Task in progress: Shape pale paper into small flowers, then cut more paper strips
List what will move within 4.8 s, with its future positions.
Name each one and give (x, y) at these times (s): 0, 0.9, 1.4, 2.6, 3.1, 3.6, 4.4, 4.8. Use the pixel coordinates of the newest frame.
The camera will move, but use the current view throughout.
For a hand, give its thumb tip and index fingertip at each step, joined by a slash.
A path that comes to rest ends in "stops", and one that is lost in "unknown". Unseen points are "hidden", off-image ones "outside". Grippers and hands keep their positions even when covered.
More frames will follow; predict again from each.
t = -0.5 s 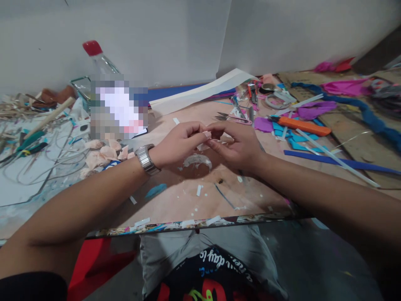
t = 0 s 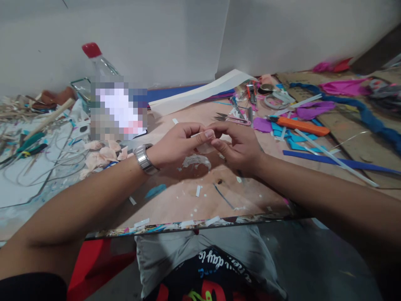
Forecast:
pale peach paper strip: (206, 140) (208, 140) (209, 139) (213, 135) (214, 135) (212, 138) (207, 138) (208, 134)
left hand: (220, 130)/(211, 145) (222, 131)/(210, 144) (221, 132)/(212, 146) (221, 130)/(212, 139) (221, 132)/(208, 146) (214, 134)/(203, 143) (217, 135)/(214, 143) (218, 135)/(213, 142)
right hand: (210, 143)/(205, 132) (210, 146)/(205, 132) (208, 146)/(206, 134) (210, 141)/(211, 133) (210, 141)/(213, 135) (210, 143)/(214, 134) (204, 149)/(204, 132) (208, 143)/(205, 133)

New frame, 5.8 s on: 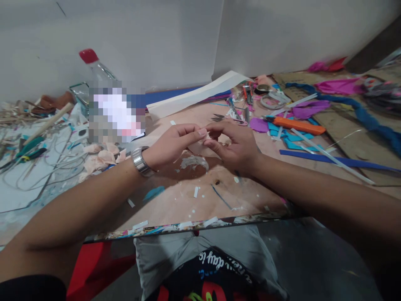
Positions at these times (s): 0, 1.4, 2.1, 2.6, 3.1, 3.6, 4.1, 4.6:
pale peach paper strip: (204, 139) (204, 140) (205, 137) (204, 135) (205, 134) (208, 134) (204, 129) (201, 133)
left hand: (212, 131)/(207, 142) (213, 131)/(206, 143) (212, 133)/(208, 144) (213, 135)/(210, 142) (215, 133)/(208, 139) (213, 132)/(211, 141) (211, 128)/(209, 132) (215, 134)/(211, 135)
right hand: (203, 145)/(202, 132) (202, 147)/(201, 134) (202, 145)/(202, 133) (202, 143)/(200, 131) (203, 143)/(201, 129) (203, 144)/(200, 128) (206, 138)/(212, 135) (203, 145)/(199, 125)

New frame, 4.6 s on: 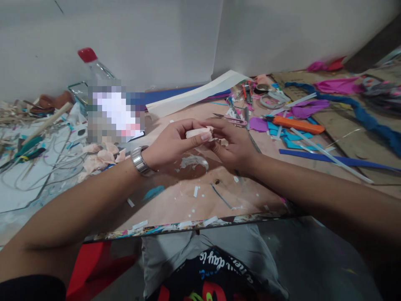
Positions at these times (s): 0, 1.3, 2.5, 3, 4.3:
pale peach paper strip: (200, 133) (208, 132) (203, 139) (202, 134) (201, 142)
left hand: (214, 133)/(211, 135) (213, 129)/(207, 130) (198, 113)/(200, 124) (215, 134)/(208, 135) (214, 133)/(210, 139)
right hand: (203, 144)/(199, 124) (210, 139)/(207, 124) (205, 139)/(204, 129) (204, 140)/(202, 130) (205, 143)/(200, 129)

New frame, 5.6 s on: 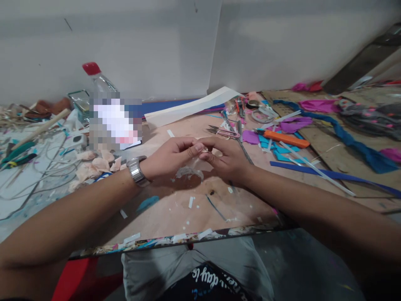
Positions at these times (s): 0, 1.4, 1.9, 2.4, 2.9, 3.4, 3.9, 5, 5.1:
pale peach paper strip: (199, 153) (205, 145) (209, 145) (207, 143) (205, 146) (209, 144) (205, 146) stops
left hand: (206, 146)/(206, 158) (203, 141)/(197, 150) (203, 141)/(195, 150) (200, 151)/(197, 150) (205, 154)/(204, 157) (203, 154)/(197, 161) (201, 152)/(195, 156) (190, 148)/(191, 153) (189, 146)/(192, 151)
right hand: (198, 158)/(192, 147) (203, 155)/(208, 143) (210, 150)/(215, 143) (205, 153)/(212, 143) (199, 162)/(212, 148) (215, 139)/(217, 140) (199, 160)/(213, 149) (198, 156)/(211, 148) (199, 152)/(212, 147)

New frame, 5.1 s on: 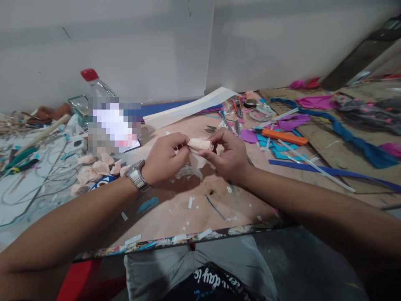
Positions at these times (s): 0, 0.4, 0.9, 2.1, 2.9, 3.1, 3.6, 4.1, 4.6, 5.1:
left hand: (187, 147)/(190, 152) (188, 142)/(190, 149) (189, 139)/(188, 147) (189, 130)/(188, 145) (192, 153)/(191, 155) (186, 151)/(191, 140) (205, 158)/(204, 142) (200, 147)/(194, 141) (201, 147)/(195, 145) (200, 145)/(199, 140)
right hand: (196, 153)/(210, 148) (202, 148)/(212, 143) (196, 155)/(210, 150) (197, 159)/(208, 151) (197, 159)/(207, 148) (196, 159)/(203, 146) (197, 156)/(202, 149) (198, 151)/(196, 137) stops

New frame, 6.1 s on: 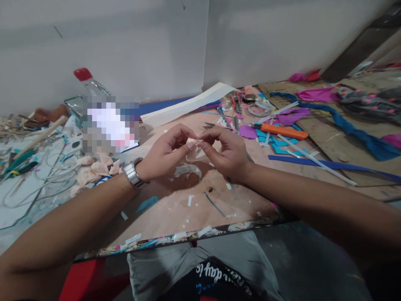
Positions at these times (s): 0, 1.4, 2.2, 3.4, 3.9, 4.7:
pale peach paper strip: (193, 146) (191, 149) (194, 133) (193, 144) stops
left hand: (198, 143)/(196, 141) (195, 146)/(198, 131) (199, 138)/(185, 142) (200, 146)/(199, 136) (197, 143)/(196, 135) (196, 142)/(195, 137)
right hand: (200, 144)/(198, 139) (193, 151)/(181, 143) (200, 139)/(201, 130) (196, 144)/(203, 138) (192, 156)/(201, 142) (197, 145)/(197, 144)

